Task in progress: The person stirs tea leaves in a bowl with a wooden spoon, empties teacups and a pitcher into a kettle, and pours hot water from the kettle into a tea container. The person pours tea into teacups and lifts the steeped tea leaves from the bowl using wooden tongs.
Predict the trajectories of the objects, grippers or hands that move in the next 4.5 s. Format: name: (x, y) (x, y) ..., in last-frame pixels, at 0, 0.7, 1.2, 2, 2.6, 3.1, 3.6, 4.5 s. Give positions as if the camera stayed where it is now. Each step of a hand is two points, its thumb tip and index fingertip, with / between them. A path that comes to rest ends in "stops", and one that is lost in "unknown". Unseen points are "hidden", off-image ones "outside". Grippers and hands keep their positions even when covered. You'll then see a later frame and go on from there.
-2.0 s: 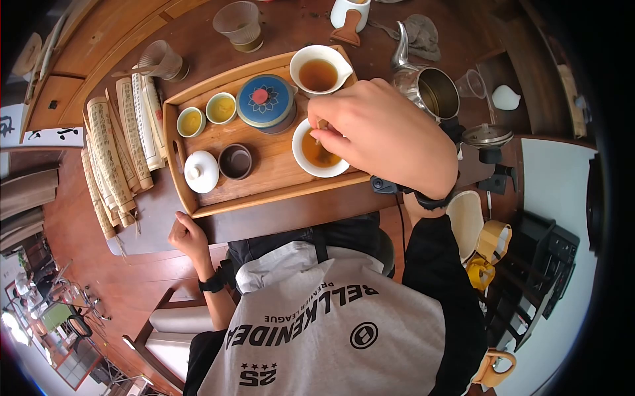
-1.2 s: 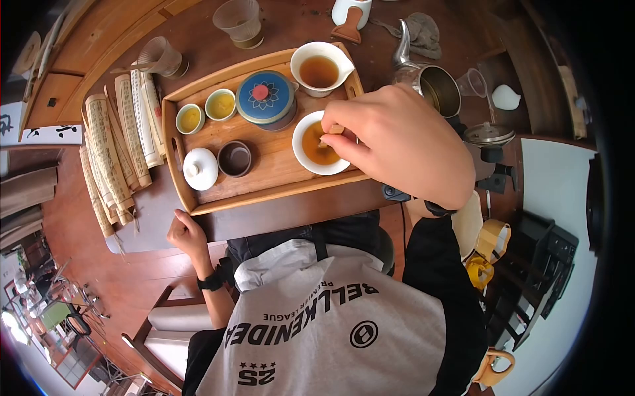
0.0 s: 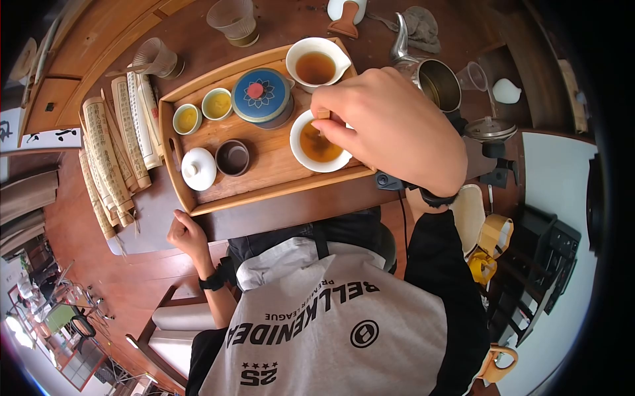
wooden tea tongs: (322, 121) (323, 119) (312, 128) (314, 123) (323, 124) (321, 128) (324, 128) (324, 144)
right hand: (328, 123)/(336, 115) (326, 122)/(334, 115) (325, 130)/(333, 125) (323, 125)/(328, 118) (333, 126)/(339, 121) (330, 130)/(339, 124) (337, 129)/(345, 128) (331, 151)/(335, 144)

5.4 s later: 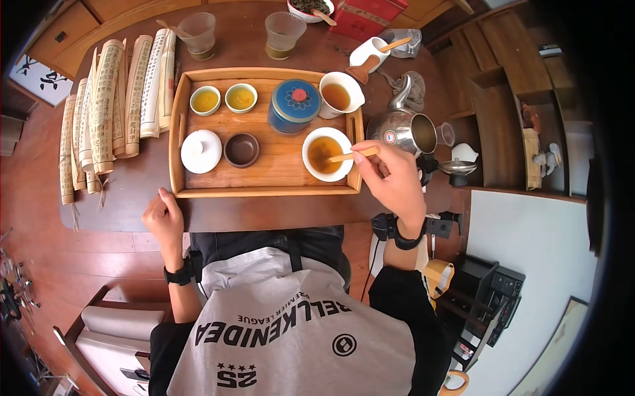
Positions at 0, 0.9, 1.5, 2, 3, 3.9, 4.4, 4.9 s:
wooden tea tongs: (353, 155) (354, 154) (352, 160) (354, 156) (364, 153) (365, 161) (360, 170) (368, 182)
right hand: (359, 158)/(358, 150) (359, 154)/(360, 148) (355, 157)/(357, 152) (360, 155)/(362, 150) (370, 146)/(373, 145) (371, 148)/(375, 152) (363, 160)/(361, 161) (376, 176)/(372, 176)

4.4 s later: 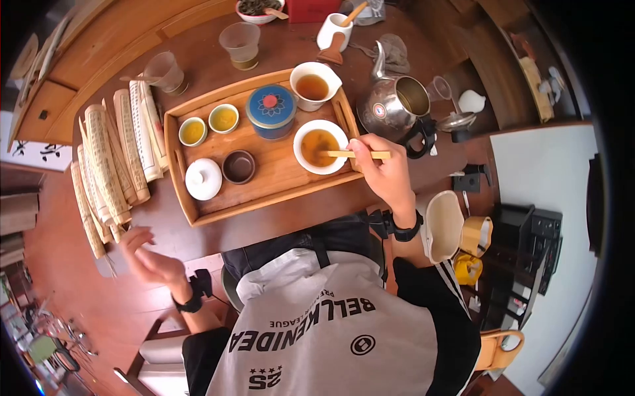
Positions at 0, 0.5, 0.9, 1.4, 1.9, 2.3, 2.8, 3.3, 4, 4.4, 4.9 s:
wooden tea tongs: (353, 154) (364, 165) (359, 159) (359, 164) (358, 163) (349, 160) (347, 159) (346, 156) (341, 156) (347, 152) (342, 153)
left hand: (140, 246)/(148, 236) outside (170, 382)/(135, 395) (178, 363)/(136, 368) (158, 384)/(118, 389) (141, 392)/(115, 378) (105, 342)/(118, 274) (130, 333)/(121, 266) (107, 312)/(119, 279) (107, 306)/(118, 282) (114, 302)/(120, 285)
right hand: (352, 144)/(352, 144) (370, 156)/(368, 157) (368, 150)/(365, 156) (364, 155)/(366, 163) (362, 155)/(365, 160) (349, 154)/(354, 155) (341, 156)/(349, 153) (344, 156)/(347, 150) (348, 153)/(351, 147) stops

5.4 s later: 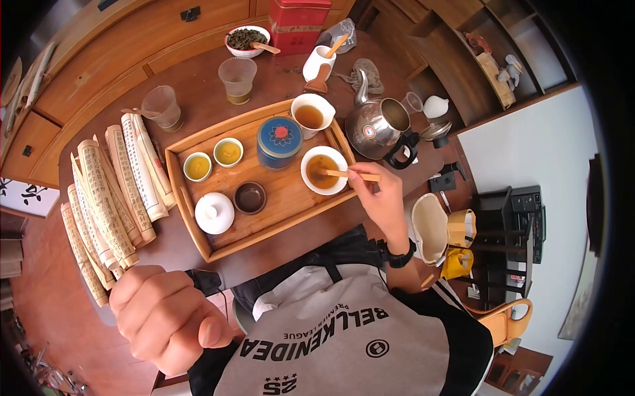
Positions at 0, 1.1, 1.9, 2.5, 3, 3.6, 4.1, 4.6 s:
left hand: (215, 333)/(189, 314) (202, 347)/(185, 319) (211, 343)/(193, 312) (210, 347)/(191, 314) (211, 355)/(189, 318) (230, 347)/(193, 316) (241, 314)/(198, 303) (241, 316)/(200, 300)
right hand: (355, 171)/(356, 167) (348, 179)/(349, 173) (358, 171)/(362, 165) (348, 171)/(351, 164) (354, 170)/(356, 164) (359, 171)/(363, 165) stops

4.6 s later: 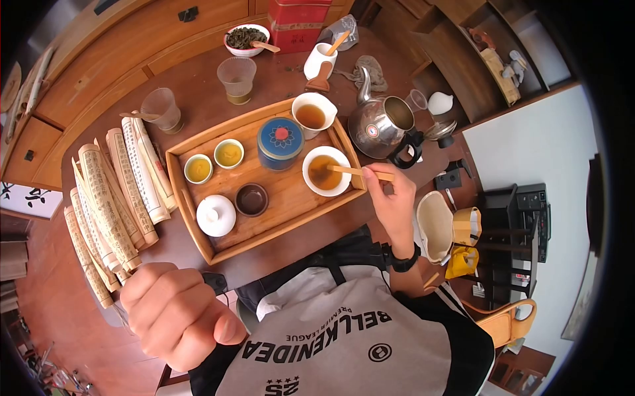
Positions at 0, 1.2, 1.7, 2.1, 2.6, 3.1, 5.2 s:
wooden tea tongs: (359, 172) (353, 176) (363, 169) (357, 176) (365, 184) (359, 170) (361, 175)
left hand: (234, 330)/(197, 310) (231, 311)/(202, 307) (243, 299)/(209, 301) (245, 295)/(211, 297) (249, 309)/(209, 300) (251, 325)/(206, 305) (240, 316)/(207, 302)

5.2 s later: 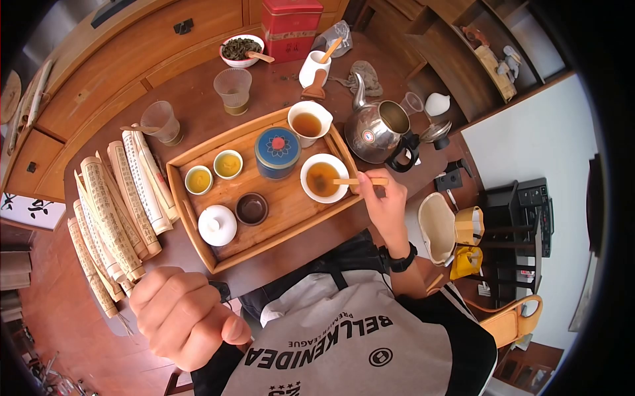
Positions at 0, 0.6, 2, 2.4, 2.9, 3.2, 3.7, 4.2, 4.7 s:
left hand: (237, 320)/(208, 308) (254, 331)/(210, 307) unknown
right hand: (359, 177)/(362, 174) (358, 175)/(357, 177) (384, 164)/(378, 167) (367, 171)/(365, 171) (364, 171)/(360, 176) (373, 166)/(366, 174) (374, 167)/(370, 172) (374, 172)/(370, 174) (365, 179)/(363, 179)

